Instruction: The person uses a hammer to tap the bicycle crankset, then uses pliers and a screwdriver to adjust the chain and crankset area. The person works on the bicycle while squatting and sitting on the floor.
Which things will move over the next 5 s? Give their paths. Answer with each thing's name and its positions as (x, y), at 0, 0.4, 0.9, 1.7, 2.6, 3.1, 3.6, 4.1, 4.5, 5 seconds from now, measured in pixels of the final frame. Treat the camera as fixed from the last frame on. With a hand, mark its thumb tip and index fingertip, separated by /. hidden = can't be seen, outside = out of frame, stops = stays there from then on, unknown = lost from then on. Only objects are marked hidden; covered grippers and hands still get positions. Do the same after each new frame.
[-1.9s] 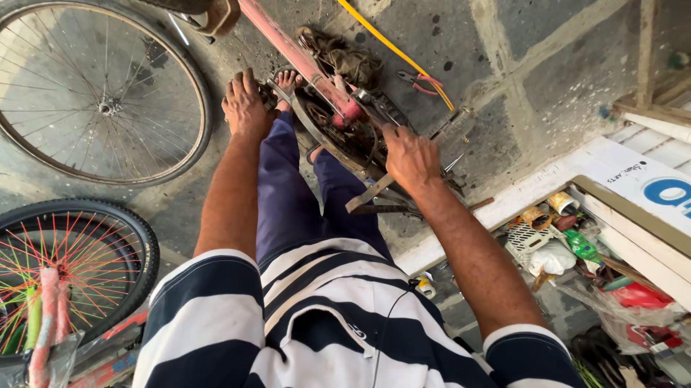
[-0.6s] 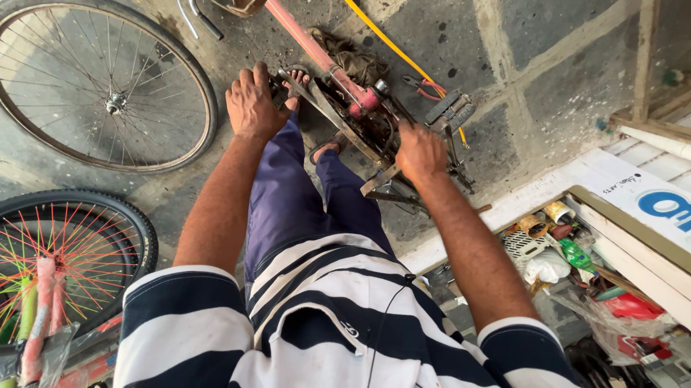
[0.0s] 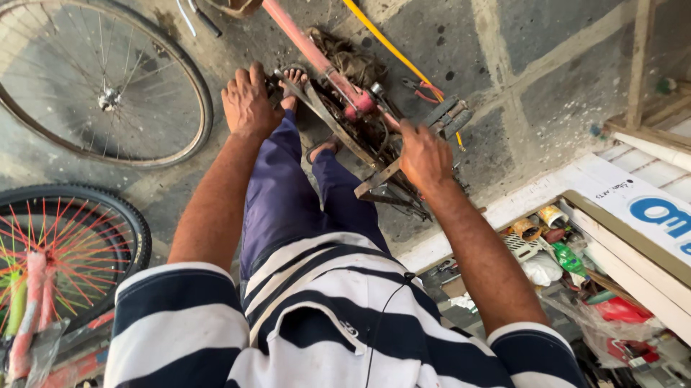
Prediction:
paint brush with green handle: (389, 116) (383, 111) (392, 119) (387, 115) (387, 77) (388, 69) (392, 50) (394, 64) (391, 80) (404, 128)
bicycle pedal and crank: (267, 86) (262, 86) (256, 81) (245, 78) (248, 80) (248, 78) (248, 78) (247, 76) (246, 80) (257, 74)
left hand: (291, 108)/(257, 68) (286, 108)/(251, 65) (281, 101)/(245, 61) (271, 98)/(233, 55) (271, 97)/(235, 56) (267, 97)/(237, 61) (267, 93)/(236, 57) (266, 91)/(235, 53) (262, 103)/(235, 58) (279, 83)/(251, 44)
right hand: (407, 141)/(403, 125) (395, 140)/(389, 119) (400, 144)/(395, 118) (396, 134)/(389, 113) (405, 87)/(397, 80) (414, 67)/(395, 49) (421, 64)/(409, 48) (415, 78)/(406, 61) (410, 90)/(403, 73) (418, 145)/(422, 127)

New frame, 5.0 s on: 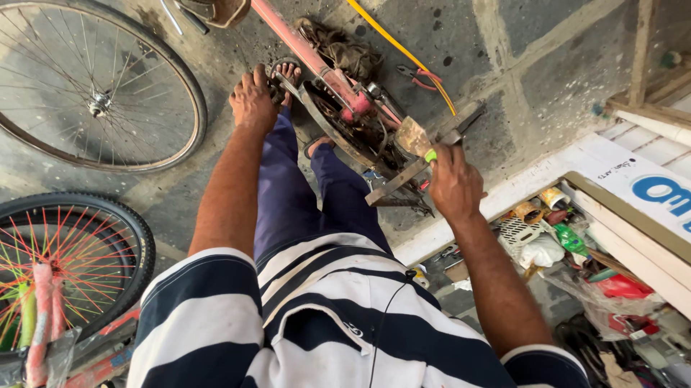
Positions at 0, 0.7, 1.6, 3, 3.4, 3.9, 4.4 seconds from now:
paint brush with green handle: (420, 144) (407, 137) (384, 117) (376, 120) (379, 105) (391, 96) (390, 115)
bicycle pedal and crank: (269, 88) (320, 147) (334, 160) (334, 156) (334, 157) (337, 160) (325, 150)
left hand: (291, 97)/(262, 59) (332, 135)/(329, 132) (339, 159)/(344, 150) (339, 159)/(340, 148) (340, 159)/(342, 149) (343, 161)/(345, 151) (329, 149)/(331, 133)
right hand: (434, 161)/(438, 144) (420, 156)/(413, 131) (403, 136)/(382, 112) (383, 133)/(372, 104) (410, 121)/(387, 103) (418, 106)/(406, 94) (394, 124)/(380, 104)

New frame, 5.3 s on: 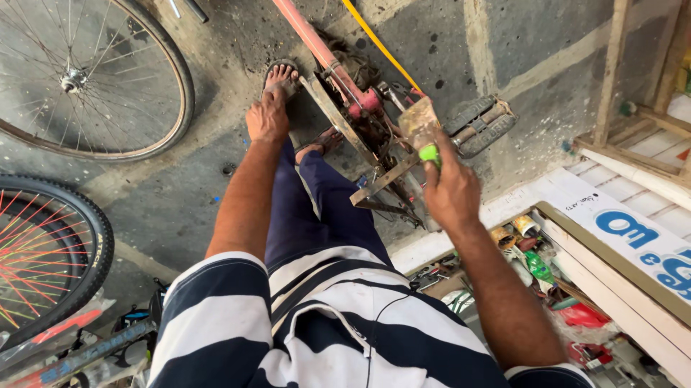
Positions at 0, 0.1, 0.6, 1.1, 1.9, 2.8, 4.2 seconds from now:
paint brush with green handle: (423, 131) (429, 135) (422, 113) (413, 116) (429, 106) (416, 95) (400, 125)
right hand: (430, 165)/(439, 135) (436, 165)/(441, 139) (430, 131)/(428, 116) (425, 143)/(417, 121) (435, 132)/(435, 108) (427, 117)/(429, 98) (412, 143)/(404, 113)

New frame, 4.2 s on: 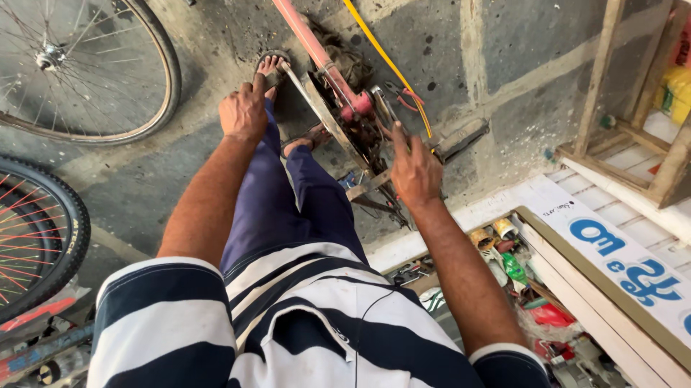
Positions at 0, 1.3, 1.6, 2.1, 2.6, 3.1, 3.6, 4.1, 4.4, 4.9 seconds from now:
paint brush with green handle: (389, 131) (398, 115) (371, 106) (384, 108) (394, 108) (403, 134) (403, 131) (391, 123) (395, 136) (396, 130)
bicycle pedal and crank: (257, 88) (262, 100) (284, 109) (324, 164) (344, 202) (346, 209) (308, 186) (283, 158) (270, 140) (240, 88)
left hand: (276, 88)/(260, 79) (266, 101)/(270, 79) (308, 137)/(291, 99) (325, 172)/(336, 150) (350, 217)/(346, 195) (344, 228)/(339, 207) (305, 207)/(303, 180) (283, 179)/(278, 150) (271, 158)/(265, 128) (245, 102)/(240, 82)
right hand: (400, 150)/(393, 121) (417, 147)/(408, 121) (388, 139)/(376, 108) (400, 131)/(388, 101) (418, 136)/(407, 108) (423, 156)/(413, 126) (426, 160)/(416, 129) (408, 159)/(401, 128) (407, 163)/(399, 129) (407, 166)/(401, 135)

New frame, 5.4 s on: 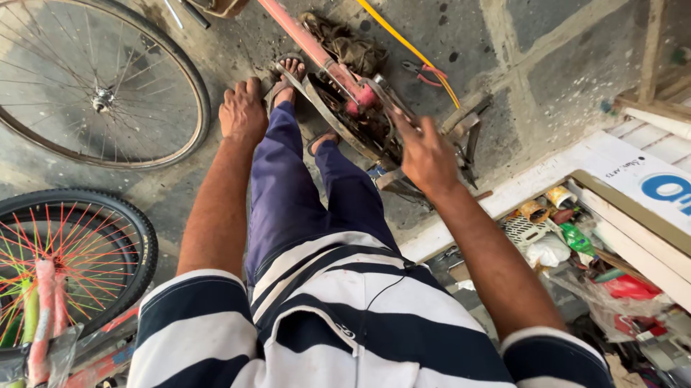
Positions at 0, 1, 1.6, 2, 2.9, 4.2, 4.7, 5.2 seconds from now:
paint brush with green handle: (393, 107) (380, 93) (393, 110) (393, 109) (359, 79) (402, 263) (379, 284) (345, 294)
bicycle pedal and crank: (257, 94) (339, 164) (364, 195) (321, 180) (300, 168) (274, 138) (249, 123) (249, 123)
left hand: (268, 98)/(258, 81) (348, 162)/(349, 155) (363, 210)/(355, 192) (315, 204)/(309, 182) (299, 191)/(289, 171) (303, 189)/(276, 152) (296, 253)/(307, 198) (244, 234)/(254, 200)
right hand: (411, 147)/(399, 113) (410, 123)/(394, 97) (418, 131)/(405, 105) (409, 126)/(400, 99) (377, 100)/(364, 81) (396, 279)/(400, 269) (373, 293)/(380, 283) (338, 305)/(346, 296)

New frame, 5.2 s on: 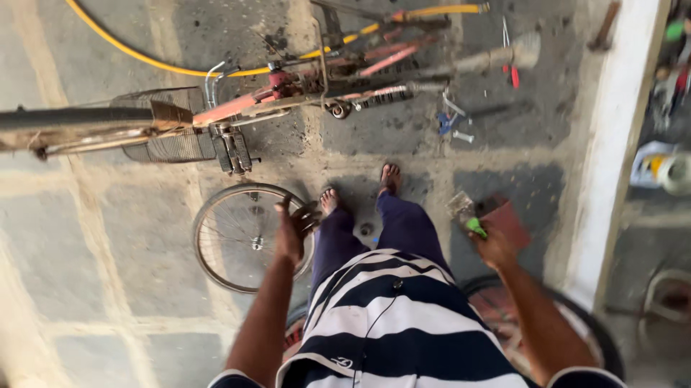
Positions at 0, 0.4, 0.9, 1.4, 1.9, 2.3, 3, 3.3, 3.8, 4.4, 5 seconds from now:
paint brush with green handle: (468, 217) (441, 269) (451, 246) (551, 207) (556, 210) (561, 184) (478, 212) (449, 214) (360, 199) (401, 115) hidden
bicycle pedal and crank: (232, 151) (232, 151) (232, 151) (232, 151) (232, 151) (232, 151) (225, 134) (221, 128) (217, 117) (310, 111) (301, 99)
metal bicycle kickstand: (322, 59) (322, 59) (322, 59) (362, 43) (521, 8) outside stops
left hand: (275, 203)/(290, 190) (266, 182)/(276, 169) (303, 89)/(303, 97) (373, 75)/(369, 74) (541, 51)/(508, 57) (402, 166)/(384, 160) (310, 216)/(300, 201) (266, 249)/(255, 232) (261, 131)/(220, 110) (325, 116)/(300, 98) (317, 95)/(295, 74)
right hand: (467, 230)/(474, 219) (436, 281)/(448, 274) (447, 257)/(457, 251) (545, 211)/(553, 208) (549, 217)/(556, 215) (553, 186)/(564, 183) (469, 226)/(483, 221) (452, 232)/(456, 218) (366, 210)/(368, 202) (403, 116)/(402, 109) (411, 167)/(418, 168)

